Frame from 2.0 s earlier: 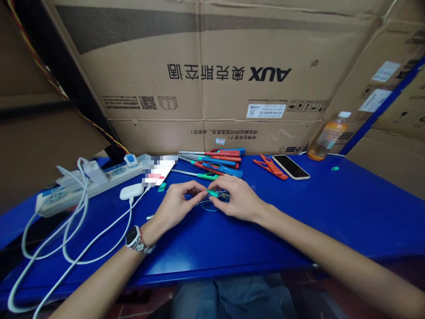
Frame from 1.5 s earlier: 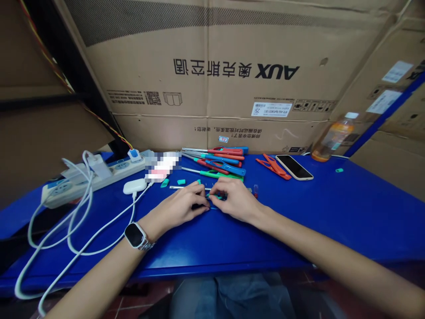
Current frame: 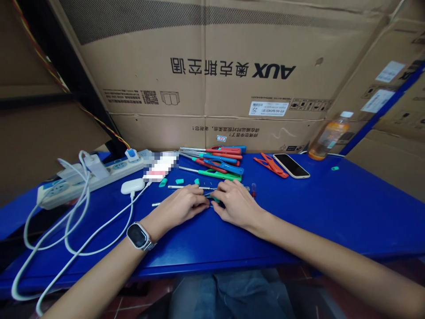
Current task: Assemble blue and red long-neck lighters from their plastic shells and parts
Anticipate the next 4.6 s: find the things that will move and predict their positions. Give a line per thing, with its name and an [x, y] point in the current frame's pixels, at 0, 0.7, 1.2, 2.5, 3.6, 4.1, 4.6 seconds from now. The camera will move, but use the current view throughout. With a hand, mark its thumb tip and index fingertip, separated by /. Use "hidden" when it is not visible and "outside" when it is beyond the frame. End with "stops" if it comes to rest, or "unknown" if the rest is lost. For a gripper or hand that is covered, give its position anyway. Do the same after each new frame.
blue long-neck lighter body with green trigger: [212, 199] [212, 199] [215, 198] [223, 196] [220, 198] [217, 198] [217, 198]
left hand: [209, 205]/[208, 209] [209, 205]/[208, 210] [209, 205]/[209, 210] [227, 193]/[225, 193] [223, 205]/[223, 196] [211, 194]/[212, 197] [211, 193]/[212, 197]
right hand: [213, 202]/[212, 200] [215, 197]/[216, 199] [220, 197]/[214, 191] [231, 193]/[229, 190] [233, 195]/[229, 196] [233, 196]/[228, 195] [223, 194]/[221, 196]

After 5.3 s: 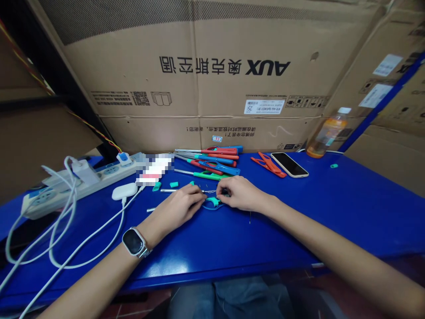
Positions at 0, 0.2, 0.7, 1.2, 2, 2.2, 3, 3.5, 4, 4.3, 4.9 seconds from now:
left hand: [205, 201]/[210, 202] [201, 206]/[208, 202] [199, 207]/[203, 204] [197, 207]/[199, 209] [198, 206]/[207, 203] [198, 206]/[206, 203] [196, 206]/[201, 206] [197, 207]/[199, 209] [197, 206]/[201, 207] [196, 205]/[201, 206] [196, 204]/[197, 201]
right hand: [221, 196]/[218, 197] [221, 196]/[218, 196] [220, 196]/[218, 198] [220, 196]/[218, 197] [222, 196]/[220, 199] [221, 196]/[220, 200] [221, 197]/[220, 200] [221, 197]/[220, 199] [221, 197]/[220, 199] [221, 196]/[220, 199] [204, 203]/[202, 203]

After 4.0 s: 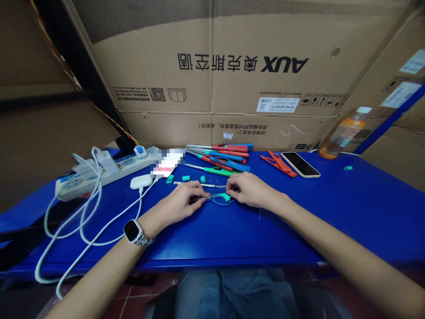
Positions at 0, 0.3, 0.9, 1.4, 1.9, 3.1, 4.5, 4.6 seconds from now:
right hand: [230, 191]/[229, 193] [230, 191]/[229, 193] [214, 196]/[212, 195] [214, 198]/[212, 197] [214, 197]/[212, 199] [214, 198]/[213, 201] [230, 200]/[225, 199] [230, 200]/[225, 196]

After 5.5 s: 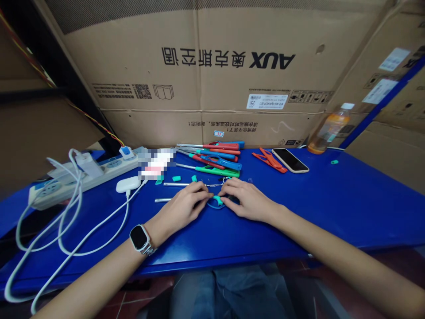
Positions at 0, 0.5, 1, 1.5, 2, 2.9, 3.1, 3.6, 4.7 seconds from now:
blue plastic shell half: [228, 164] [228, 164] [228, 164] [228, 164] [224, 163] [223, 183] [223, 188] [224, 199] [225, 198]
left hand: [208, 199]/[216, 199] [206, 205]/[214, 200] [207, 205]/[214, 199] [207, 206]/[212, 201] [203, 179]/[206, 178] [208, 189]/[209, 179] [207, 195]/[206, 187] [204, 200]/[206, 197] [203, 200]/[202, 199]
right hand: [221, 200]/[219, 199] [225, 205]/[219, 199] [233, 202]/[229, 199] [234, 199]/[228, 195] [224, 169]/[223, 163] [231, 180]/[228, 176] [229, 195]/[226, 183] [231, 205]/[230, 196] [230, 205]/[228, 195]

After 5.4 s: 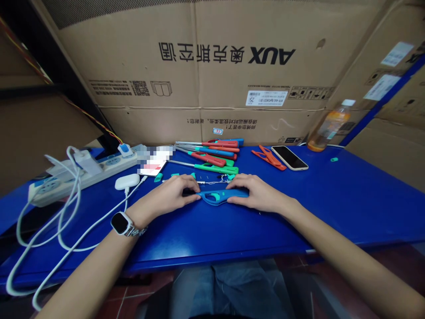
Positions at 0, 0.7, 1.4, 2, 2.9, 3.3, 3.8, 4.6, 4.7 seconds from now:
blue long-neck lighter body with green trigger: [214, 198] [215, 198] [210, 185] [195, 174] [184, 172] [186, 179] [187, 183] [186, 185] [183, 186]
blue plastic shell half: [223, 195] [224, 195] [219, 185] [199, 186] [181, 174] [183, 181] [183, 184] hidden hidden
small green plastic collar: [193, 175] [193, 175] hidden hidden hidden [241, 153] [244, 156] [234, 164] [231, 165]
left hand: [200, 196]/[201, 196] [201, 195]/[199, 194] [199, 184]/[203, 179] [191, 156]/[198, 164] [194, 173]/[194, 171] [199, 178]/[200, 174] [199, 180]/[197, 182] [199, 183]/[199, 185] [199, 183]/[199, 185]
right hand: [228, 201]/[226, 192] [228, 204]/[229, 194] [226, 195]/[230, 193] [201, 183]/[206, 193] [202, 167]/[207, 172] [242, 151]/[241, 155] [241, 152]/[239, 156] [233, 164]/[236, 168] [233, 163]/[238, 168]

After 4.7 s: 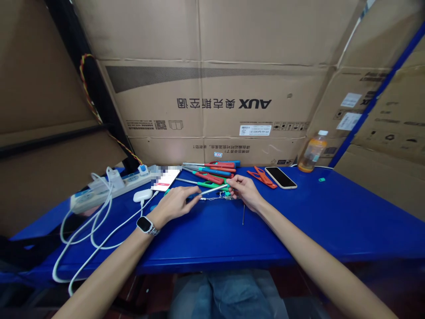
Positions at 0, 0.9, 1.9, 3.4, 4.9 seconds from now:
blue long-neck lighter body with green trigger: [189, 198] [200, 197] [205, 177] [207, 210] [201, 213]
blue plastic shell half: hidden [197, 198] [203, 184] [220, 207] [211, 211]
small green plastic collar: [226, 183] [207, 196] [210, 169] hidden [186, 216]
small red-handled screwdriver: [244, 209] [244, 209] [244, 209] [243, 205] [212, 177]
left hand: [202, 197]/[202, 199] [206, 200]/[208, 186] [212, 174]/[215, 172] [225, 212]/[224, 205] [200, 186]/[199, 190]
right hand: [228, 181]/[233, 185] [209, 196]/[211, 190] [211, 193]/[213, 189] [242, 202]/[244, 195] [209, 180]/[213, 179]

